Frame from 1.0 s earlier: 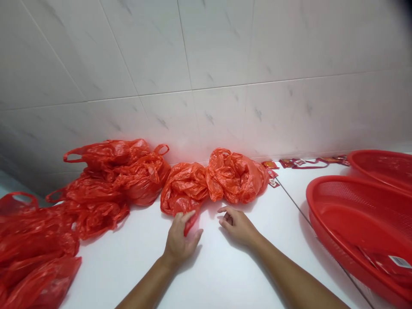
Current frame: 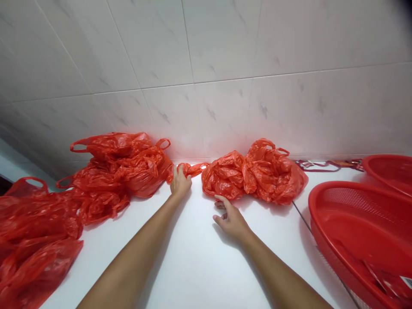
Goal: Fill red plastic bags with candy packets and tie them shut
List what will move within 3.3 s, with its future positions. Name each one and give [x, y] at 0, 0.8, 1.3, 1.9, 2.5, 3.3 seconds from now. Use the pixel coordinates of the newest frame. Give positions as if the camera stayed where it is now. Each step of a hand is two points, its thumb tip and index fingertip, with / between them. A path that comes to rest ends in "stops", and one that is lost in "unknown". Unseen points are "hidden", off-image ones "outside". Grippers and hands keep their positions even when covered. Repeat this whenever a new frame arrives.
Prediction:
red plastic bag with loop handles: [187, 171] [200, 243] [193, 221] [204, 220] [210, 215] [213, 221]
left hand: [189, 175]/[185, 168] [189, 239]/[189, 241] [215, 245]/[220, 230] [173, 205]/[174, 196] [204, 223]/[199, 226] [202, 217]/[201, 224]
right hand: [216, 218]/[215, 197] [220, 212]/[215, 201] [221, 211]/[218, 213] [238, 210]/[238, 221] [229, 241]/[231, 242] [211, 231]/[220, 234]

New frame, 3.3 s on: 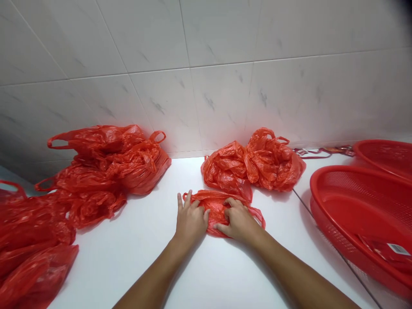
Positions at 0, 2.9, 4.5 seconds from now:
red plastic bag with loop handles: [218, 212] [225, 218] [226, 218]
red candy packets: [386, 249] hidden [366, 211]
left hand: [206, 209]/[205, 215] [213, 222]/[211, 195] [214, 223]/[212, 196]

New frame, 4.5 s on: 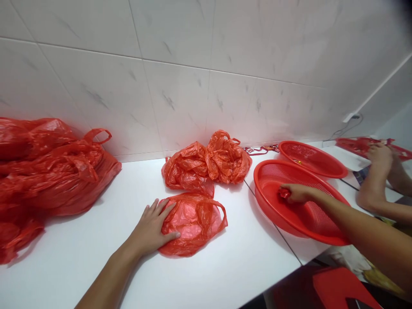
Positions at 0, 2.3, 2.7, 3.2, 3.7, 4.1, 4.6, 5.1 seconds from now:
red plastic bag with loop handles: [190, 223] [154, 232] [169, 226] [171, 254] [171, 250] [173, 257] [181, 247] [174, 257]
red candy packets: [285, 193] [156, 227] hidden hidden hidden hidden hidden hidden
left hand: [178, 231]/[175, 203] [57, 229]/[67, 231] [151, 230]/[125, 186] [179, 245]/[185, 205] [178, 259]/[196, 228] [172, 222]/[169, 223] [175, 219]/[174, 221] [181, 219]/[175, 242]
right hand: [290, 196]/[284, 193] [217, 190]/[205, 188] [203, 200]/[209, 174] [167, 250]/[165, 219] [169, 242]/[168, 234] [172, 228]/[182, 246] [186, 215]/[179, 230] [167, 258]/[170, 256]

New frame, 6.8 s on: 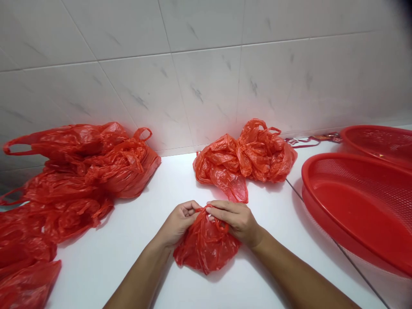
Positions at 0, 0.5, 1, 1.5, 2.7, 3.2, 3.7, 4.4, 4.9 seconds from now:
red plastic bag with loop handles: [207, 243] [201, 204] [206, 210] [203, 221] [172, 297] hidden hidden hidden hidden
filled red plastic bag: [28, 285] [28, 285] [28, 285] [28, 285] [28, 285] [28, 285] outside hidden hidden
left hand: [206, 216]/[202, 216] [165, 189]/[162, 192] [198, 203]/[200, 204] [189, 200]/[188, 213] [168, 279]/[167, 287] unknown
right hand: [215, 220]/[205, 211] [226, 194]/[230, 208] [230, 191]/[235, 212] [221, 198]/[231, 214] [208, 249]/[198, 238] [208, 232]/[201, 225] [209, 236]/[201, 228] [210, 238]/[202, 230] [210, 239]/[202, 231]

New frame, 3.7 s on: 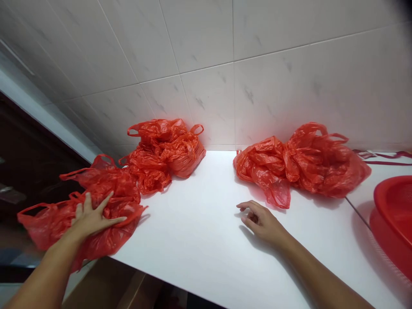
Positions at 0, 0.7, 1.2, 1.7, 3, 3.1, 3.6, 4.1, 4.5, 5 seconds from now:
red plastic bag with candy packets: [115, 191] [115, 191] [115, 191] [115, 191] [274, 208] [275, 208] [321, 199] hidden hidden hidden
right hand: [245, 218]/[237, 210] [245, 220]/[238, 212] [245, 221]/[238, 213] [244, 220]/[239, 214] [268, 189]/[270, 186] [269, 188]/[272, 189] [306, 179]/[297, 186] [235, 211]/[230, 200] [280, 198]/[252, 192] [289, 198]/[266, 168]

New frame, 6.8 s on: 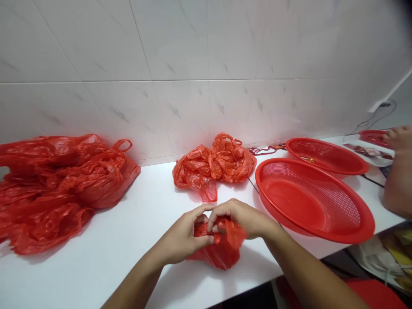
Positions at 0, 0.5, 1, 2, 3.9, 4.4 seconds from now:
red plastic bag with candy packets: [219, 245] [202, 246] [202, 239] [196, 227] hidden hidden
red plastic bag with long handles: hidden hidden hidden hidden outside [142, 251]
left hand: [218, 239]/[219, 208] [201, 222]/[199, 227] [160, 227]/[156, 242] unknown
right hand: [213, 239]/[210, 235] [206, 230]/[195, 230] [231, 228]/[243, 242] [193, 209]/[199, 225] [195, 228]/[202, 236] [192, 226]/[192, 230]

